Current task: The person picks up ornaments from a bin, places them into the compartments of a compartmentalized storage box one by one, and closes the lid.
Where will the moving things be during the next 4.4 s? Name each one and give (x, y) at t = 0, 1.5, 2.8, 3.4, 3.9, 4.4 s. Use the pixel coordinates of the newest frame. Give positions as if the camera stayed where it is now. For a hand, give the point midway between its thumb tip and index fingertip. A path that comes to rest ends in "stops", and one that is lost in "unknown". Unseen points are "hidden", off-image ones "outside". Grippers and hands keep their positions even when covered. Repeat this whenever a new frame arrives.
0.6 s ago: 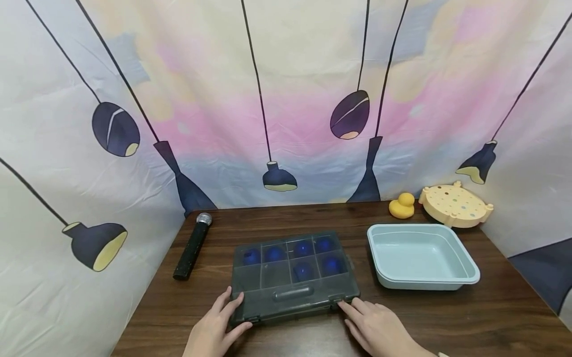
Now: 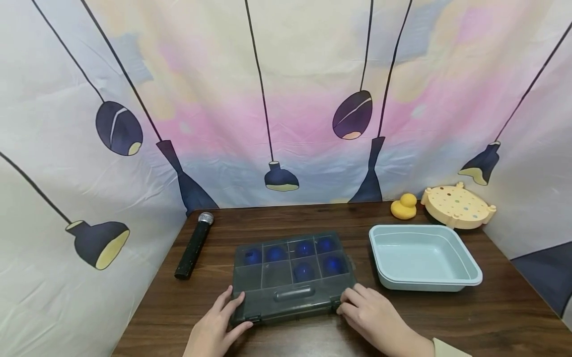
right hand: (331, 313) (320, 293) (310, 309) (322, 306) (330, 311) (329, 310)

